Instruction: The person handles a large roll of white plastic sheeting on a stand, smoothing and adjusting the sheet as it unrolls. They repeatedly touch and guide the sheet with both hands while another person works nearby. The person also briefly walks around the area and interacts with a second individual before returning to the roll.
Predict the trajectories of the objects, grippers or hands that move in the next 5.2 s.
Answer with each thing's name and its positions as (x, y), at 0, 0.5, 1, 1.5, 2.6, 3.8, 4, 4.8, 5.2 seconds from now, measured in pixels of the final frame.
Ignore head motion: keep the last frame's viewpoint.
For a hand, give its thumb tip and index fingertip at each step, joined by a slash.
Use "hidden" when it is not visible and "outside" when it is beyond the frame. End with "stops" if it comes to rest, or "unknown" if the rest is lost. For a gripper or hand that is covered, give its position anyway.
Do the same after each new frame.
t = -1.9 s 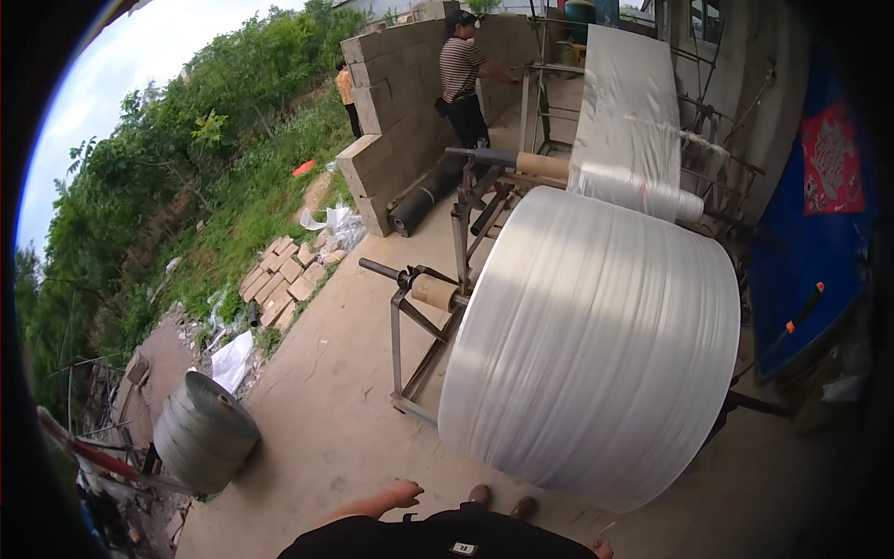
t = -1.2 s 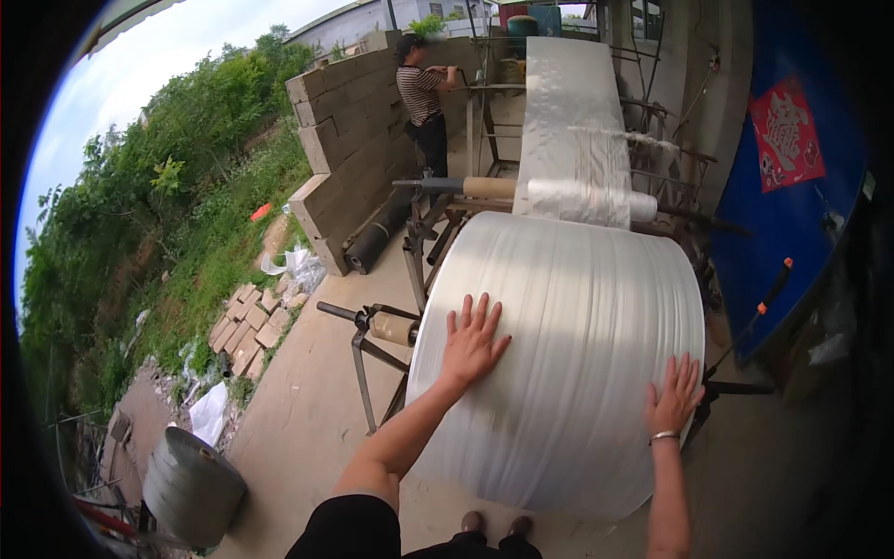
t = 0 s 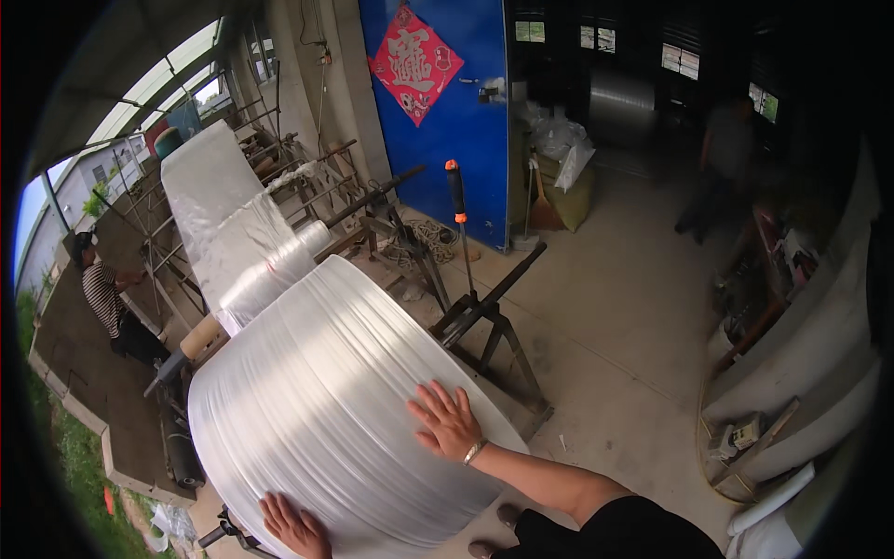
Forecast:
large roll of white plastic sheeting: (342, 412) (351, 416) (350, 422) (350, 424) (350, 424) (356, 426) (357, 427) (341, 446) (350, 423)
left hand: (302, 505)/(276, 492) outside (230, 480)/(225, 483) outside outside (372, 543)/(327, 528) (360, 537)/(334, 517) (167, 419)/(141, 406) (388, 538)/(358, 523)
right hand: (419, 432)/(414, 401) (561, 457)/(563, 444) (423, 333)/(442, 321) (554, 436)/(555, 423) (549, 480)/(548, 462) (498, 444)/(511, 407) (505, 422)/(515, 405) (413, 362)/(420, 314) (477, 464)/(478, 436)

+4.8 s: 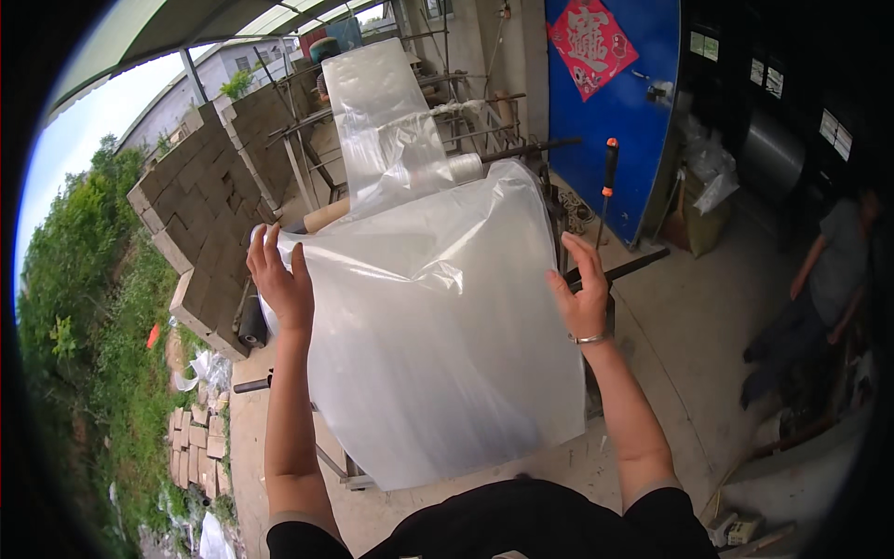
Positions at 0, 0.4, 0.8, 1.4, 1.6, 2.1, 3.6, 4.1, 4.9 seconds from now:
large roll of white plastic sheeting: (436, 335) (440, 330) (440, 328) (439, 328) (450, 321) (443, 326) (437, 316) (436, 322) (435, 326)
left hand: (297, 246)/(277, 226) (424, 441)/(407, 415) (402, 448)/(374, 420) (380, 403)/(360, 384) (469, 443)/(463, 407) (355, 306)/(365, 294) (415, 380)/(416, 370) (346, 233)/(336, 219) (432, 459)/(426, 430)
right hand: (547, 272)/(568, 236) (536, 408)/(552, 380) (551, 409)/(578, 382) (546, 300)/(557, 305) (568, 149)/(573, 157) (520, 334)/(539, 298) (550, 332)/(572, 302) (561, 333)/(547, 337) (500, 363)/(501, 367)

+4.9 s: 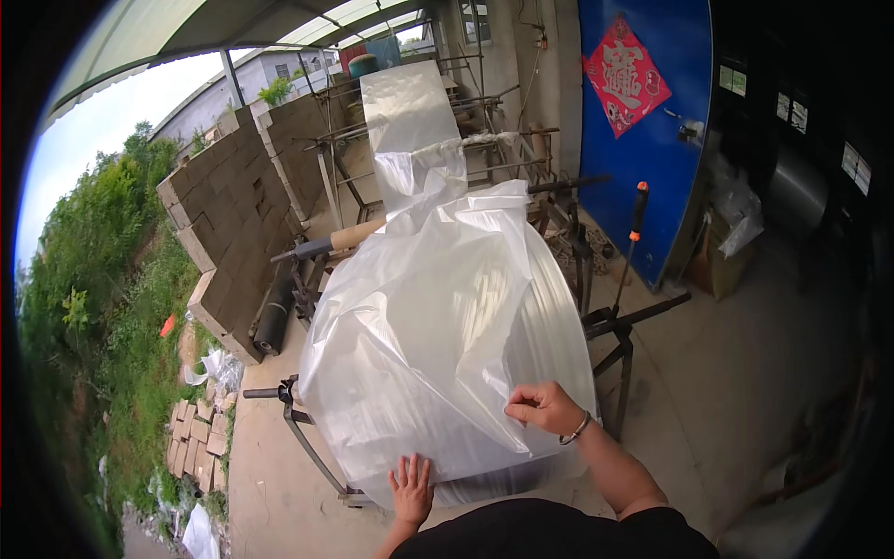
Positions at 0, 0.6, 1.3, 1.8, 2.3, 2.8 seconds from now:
large roll of white plastic sheeting: (450, 361) (467, 373) (452, 359) (448, 370) (436, 383) (397, 396)
left hand: (433, 490)/(430, 462) (345, 290)/(345, 279) (423, 364)/(405, 334) (427, 427)/(410, 399) outside outside
right hand: (510, 408)/(511, 412) (491, 377)/(488, 353) (502, 324)/(513, 300) (503, 335)/(514, 304) (514, 439)/(529, 415) (412, 396)/(412, 372)

